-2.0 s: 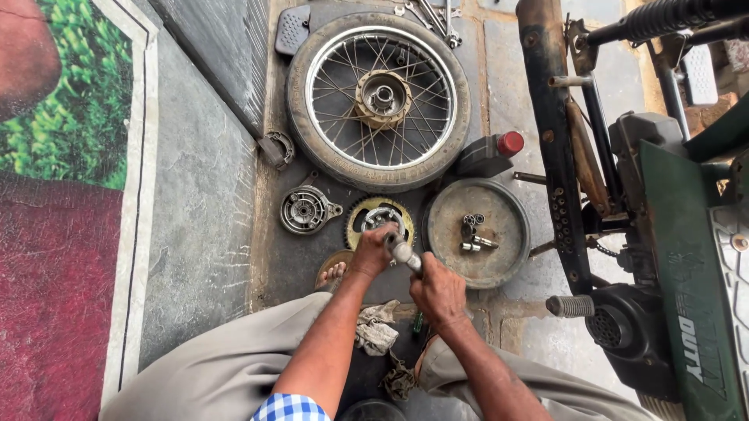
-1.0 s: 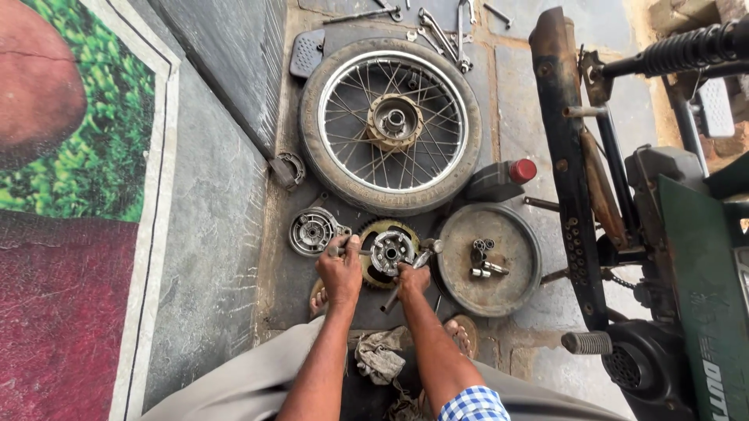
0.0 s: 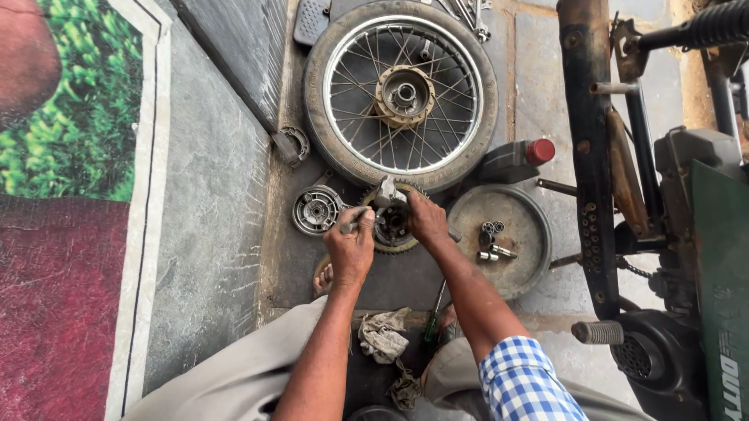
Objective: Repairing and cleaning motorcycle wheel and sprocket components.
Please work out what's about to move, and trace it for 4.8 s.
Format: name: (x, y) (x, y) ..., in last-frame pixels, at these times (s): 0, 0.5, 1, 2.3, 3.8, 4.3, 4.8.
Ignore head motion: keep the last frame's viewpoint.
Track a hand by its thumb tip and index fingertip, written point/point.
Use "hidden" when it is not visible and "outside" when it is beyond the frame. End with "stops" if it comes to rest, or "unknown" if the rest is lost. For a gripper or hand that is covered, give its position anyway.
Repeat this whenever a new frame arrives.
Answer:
metal hammer: (400, 199) (472, 233) (479, 238) (436, 294) (390, 338) stops
brass-coloured sprocket with hub: (392, 219) (397, 234) (397, 234) (397, 234) (381, 243) (389, 217) (378, 217)
steel punch rod: (350, 226) (368, 228) (389, 225) (402, 268) (339, 222) (336, 201) (368, 194)
left hand: (369, 214)/(368, 213) (386, 218)/(382, 213) (403, 224)/(396, 207) (396, 250)/(413, 235) (347, 218)/(347, 218) (347, 199)/(343, 183) (385, 203)/(388, 189)
right hand: (415, 210)/(415, 203) (447, 242)/(459, 232) (446, 244)/(457, 232) (444, 292)/(448, 283) (355, 264)/(376, 221) (361, 246)/(388, 206) (423, 257)/(453, 241)

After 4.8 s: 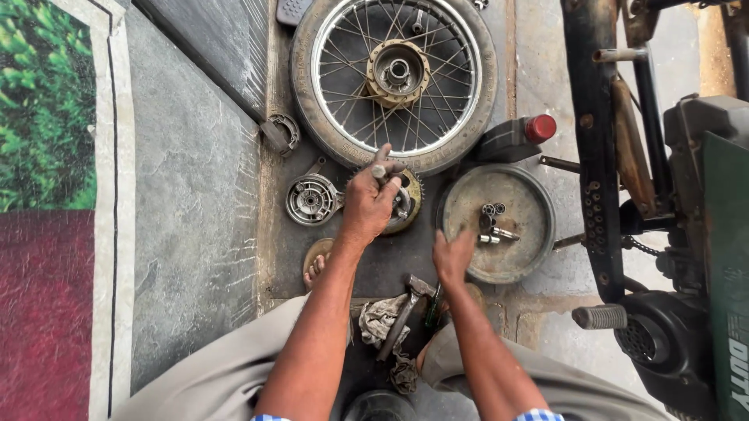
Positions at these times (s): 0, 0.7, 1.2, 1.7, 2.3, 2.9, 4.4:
metal hammer: (403, 316) (416, 309) (485, 264) (420, 249) (418, 229) (439, 259) (396, 325)
steel punch rod: (378, 173) (379, 198) (394, 203) (402, 205) (409, 188) (407, 218) (302, 185)
left hand: (395, 182)/(399, 168) (397, 197)/(397, 185) (401, 203)/(396, 184) (399, 213)/(400, 211) (408, 213)/(406, 213) (408, 222)/(407, 221) (315, 191)/(334, 195)
right hand: (434, 238)/(465, 222) (398, 291)/(401, 299) (439, 252)/(456, 252) (428, 259)/(440, 255) (428, 261)/(444, 258) (442, 264)/(458, 263) (361, 226)/(382, 178)

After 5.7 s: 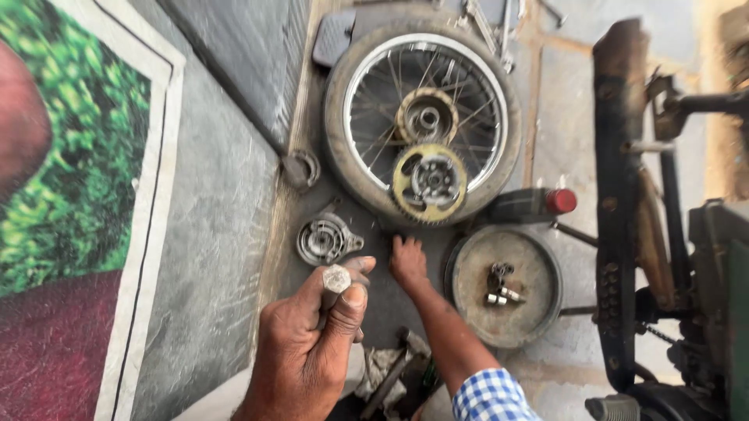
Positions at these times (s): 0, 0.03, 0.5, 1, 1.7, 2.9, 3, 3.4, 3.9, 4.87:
steel punch rod: (336, 282) (338, 280) (375, 319) (413, 358) stops
ball bearing: hidden hidden (414, 290) outside outside outside outside outside outside outside
left hand: (361, 284)/(373, 263) (363, 284)/(373, 260) (382, 250)/(369, 251) (364, 284)/(354, 276) outside outside outside outside outside (606, 403)/(611, 396)
right hand: (392, 255)/(397, 241) (391, 260)/(397, 246) (400, 291)/(406, 293) outside/(642, 413) outside outside/(690, 401) outside/(696, 410) outside outside outside

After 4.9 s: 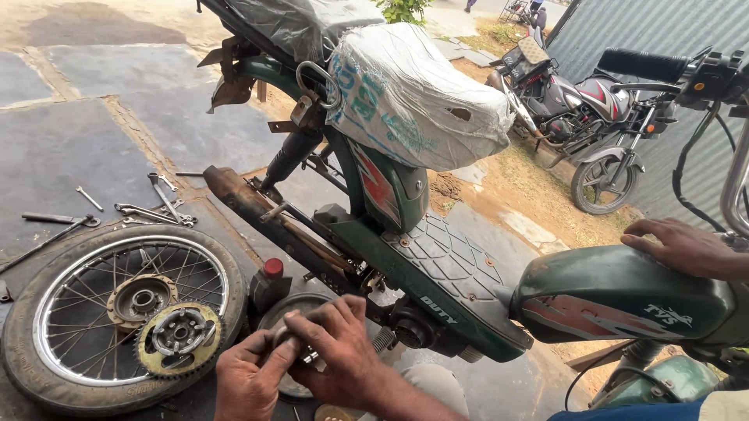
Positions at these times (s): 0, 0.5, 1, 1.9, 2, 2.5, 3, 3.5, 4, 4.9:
ball bearing: (293, 343) (292, 350) (265, 328) (260, 351) (258, 353) (257, 346) (259, 351) (261, 352) (262, 351) (248, 360)
left hand: (289, 346)/(295, 339) (292, 346)/(301, 339) (258, 331)/(265, 325) (260, 350)/(266, 349) (261, 349)/(268, 349) (255, 343)/(271, 332) (263, 349)/(275, 347) (264, 350)/(276, 347) (263, 349)/(274, 349) (251, 357)/(256, 365)
right hand: (289, 378)/(286, 336) (392, 337)/(380, 289) (332, 376)/(339, 330) (266, 382)/(264, 318) (260, 381)/(244, 321) (274, 388)/(282, 340) (249, 386)/(248, 331) (248, 385)/(252, 332) (248, 387)/(257, 331) (246, 385)/(237, 339)

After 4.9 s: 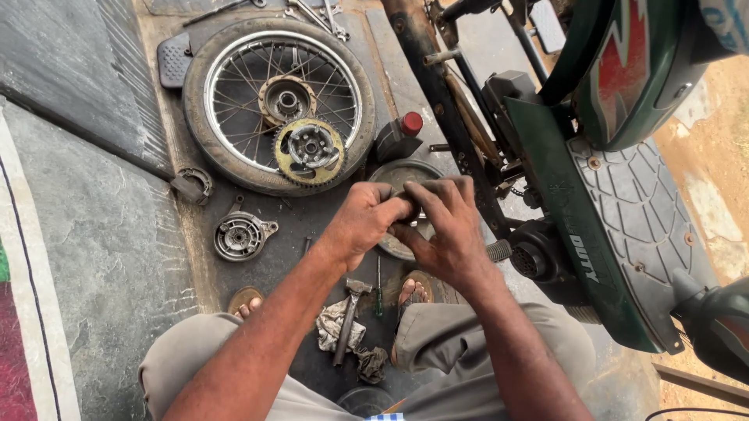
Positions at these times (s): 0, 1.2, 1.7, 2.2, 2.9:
ball bearing: (406, 207) (390, 184) (378, 169) (359, 170) hidden
small metal spacer sleeve: hidden hidden hidden (361, 166) (385, 195)
left hand: (409, 205)/(410, 215) (392, 183)/(393, 192) (382, 169)/(381, 178) (363, 170)/(362, 181) (242, 140)/(214, 123)
right hand: (394, 229)/(407, 181) (390, 220)/(412, 191) (370, 187)/(387, 156) (349, 193)/(369, 161) (374, 220)/(388, 222)

